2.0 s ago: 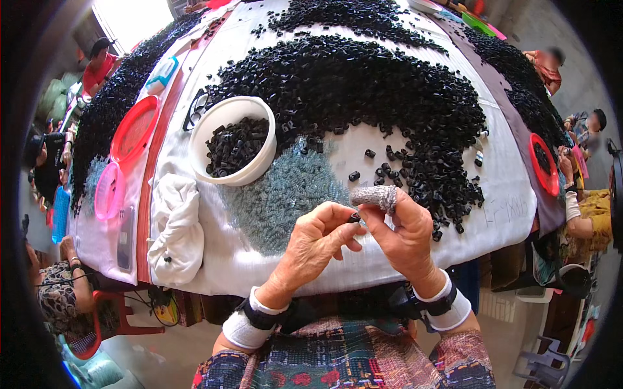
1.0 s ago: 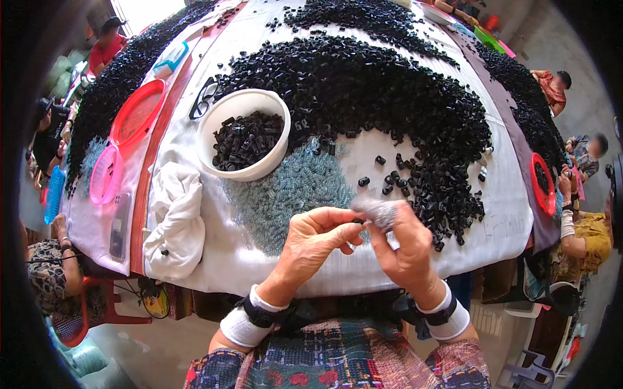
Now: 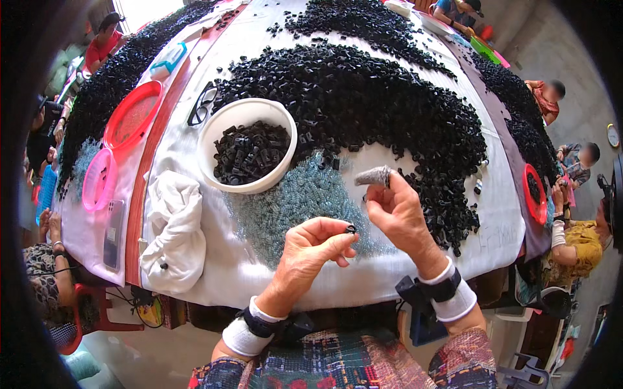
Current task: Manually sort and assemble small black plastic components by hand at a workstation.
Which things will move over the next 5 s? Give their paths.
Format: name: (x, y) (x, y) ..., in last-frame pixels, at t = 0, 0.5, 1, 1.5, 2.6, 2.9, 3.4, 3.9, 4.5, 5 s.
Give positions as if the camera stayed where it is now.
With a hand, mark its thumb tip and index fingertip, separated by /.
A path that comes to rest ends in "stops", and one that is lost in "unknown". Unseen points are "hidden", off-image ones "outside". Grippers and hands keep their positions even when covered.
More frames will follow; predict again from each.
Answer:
small black plastic cap: (350, 230) (370, 242) (365, 242) (365, 243) (343, 232) (350, 233) (353, 237) (348, 238) (345, 235) (355, 235)
left hand: (347, 236)/(350, 227) (367, 248)/(369, 240) (367, 248)/(365, 239) (362, 250)/(365, 239) (339, 240)/(341, 229) (346, 238)/(348, 228) (349, 244)/(351, 233) (344, 243)/(347, 235) (343, 241)/(345, 234) (350, 241)/(352, 234)
right hand: (374, 202)/(365, 182) (378, 237)/(385, 214) (372, 241)/(375, 223) (389, 237)/(397, 217) (418, 155)/(413, 143) (392, 157)/(383, 138) (416, 178)/(409, 159) (399, 222)/(390, 209) (402, 177)/(397, 168) (487, 210)/(487, 202)

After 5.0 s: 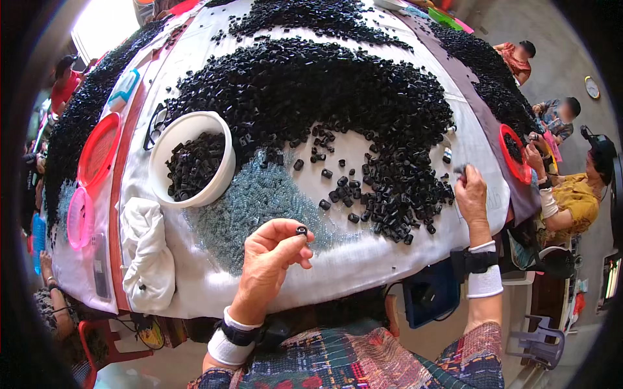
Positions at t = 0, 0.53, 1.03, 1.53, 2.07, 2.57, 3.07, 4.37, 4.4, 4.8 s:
small black plastic cap: (302, 230) (291, 233) (289, 231) (292, 233) (287, 234) (290, 231) (290, 232) (311, 231) stops
left hand: (297, 237)/(299, 230) (289, 240)/(291, 230) (287, 238)/(289, 229) (290, 239)/(292, 232) (286, 240)/(287, 230) (288, 238)/(290, 229) (286, 238)/(289, 231) (309, 240)/(308, 231) stops
right hand: (459, 178)/(457, 170) (348, 175)/(341, 163) (337, 171)/(329, 160) (370, 192)/(361, 181) (352, 173)/(342, 166) (352, 168)/(343, 160) (366, 160)/(358, 152) (319, 230)/(314, 212) (319, 230)/(314, 213) (318, 231)/(316, 219)

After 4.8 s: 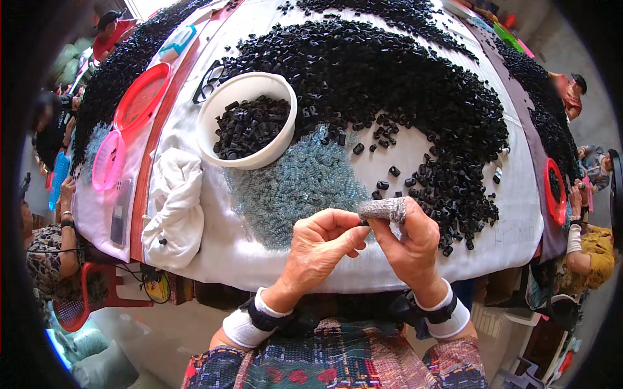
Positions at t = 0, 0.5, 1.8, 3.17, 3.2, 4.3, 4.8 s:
left hand: (363, 231)/(362, 220) (357, 225)/(359, 222) (360, 232)/(362, 233) (357, 234)/(359, 232) (357, 234)/(358, 232) (356, 236)/(355, 228) (349, 223)/(352, 221)
right hand: (372, 221)/(375, 208) (360, 239)/(368, 202) (355, 245)/(372, 233) (362, 241)/(367, 230) (364, 240)/(366, 229) (366, 226)/(366, 217) (350, 239)/(361, 205)

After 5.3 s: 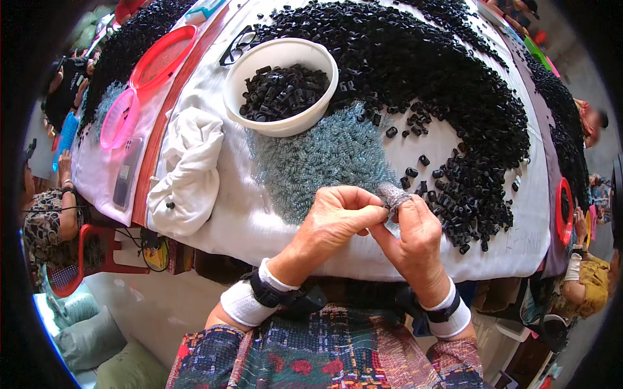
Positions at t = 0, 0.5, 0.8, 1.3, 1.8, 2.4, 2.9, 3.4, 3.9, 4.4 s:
small black plastic cap: (386, 212) (382, 215) (387, 221) (339, 120) hidden hidden hidden hidden hidden hidden
small black plastic cap: hidden hidden hidden hidden hidden hidden (386, 173) (361, 172) (366, 174) (362, 180)
left hand: (383, 209)/(383, 210) (375, 202)/(381, 209) (382, 212)/(386, 217) (327, 119)/(344, 124) (266, 87)/(288, 81) (336, 129)/(347, 130) (379, 174)/(383, 167) (354, 177)/(360, 167) (356, 178)/(362, 170) (356, 185)/(362, 176)
right hand: (373, 221)/(393, 209) (373, 219)/(393, 216) (379, 221)/(393, 218) (453, 179)/(457, 176) (453, 174)/(452, 159) (422, 171)/(427, 155) (431, 185)/(439, 155) (442, 182)/(442, 175) (420, 195)/(419, 190) (443, 223)/(445, 216)

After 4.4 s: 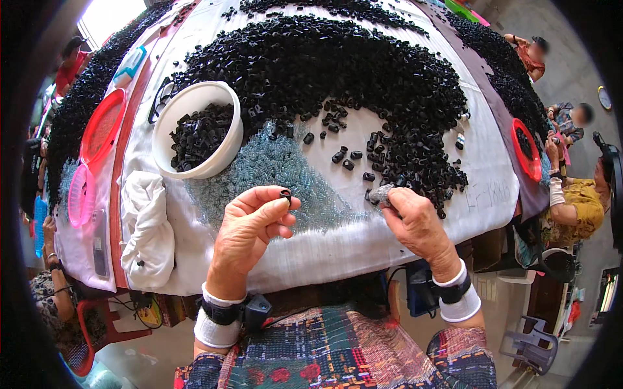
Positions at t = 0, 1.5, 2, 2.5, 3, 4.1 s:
small black plastic cap: (285, 194) (316, 204) (325, 204) (332, 211) (317, 205) (309, 202)
left hand: (281, 201)/(285, 191) (314, 210)/(315, 200) (323, 212)/(321, 201) (330, 221)/(327, 206) (313, 214)/(316, 204) (304, 212)/(305, 201)
right hand: (387, 206)/(386, 200) (379, 196)/(373, 177) (361, 191)/(354, 179) (346, 215)/(338, 197) (379, 162)/(375, 151) (328, 172)/(326, 156)

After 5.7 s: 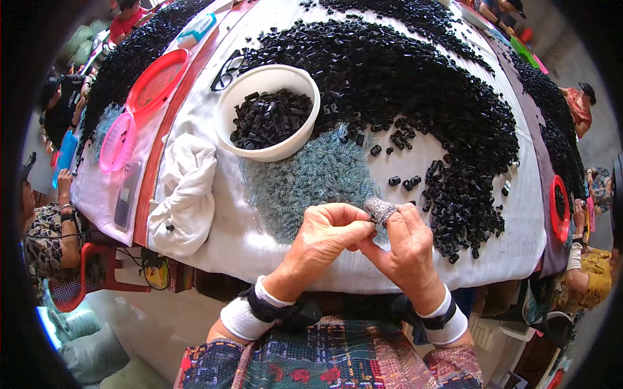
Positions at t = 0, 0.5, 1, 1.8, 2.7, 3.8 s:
small black plastic cap: (374, 223) (376, 230) (376, 235) (376, 238) (376, 227) (374, 225)
left hand: (369, 223)/(370, 224) (372, 221)/(374, 226) (369, 226)/(373, 231) (374, 240)/(372, 241) (375, 234)/(375, 229) (375, 230)/(375, 226)
right hand: (360, 238)/(379, 215) (368, 235)/(388, 229) (366, 239)/(385, 234) (368, 245)/(385, 240) (385, 228)/(384, 206) (380, 219)/(385, 206)

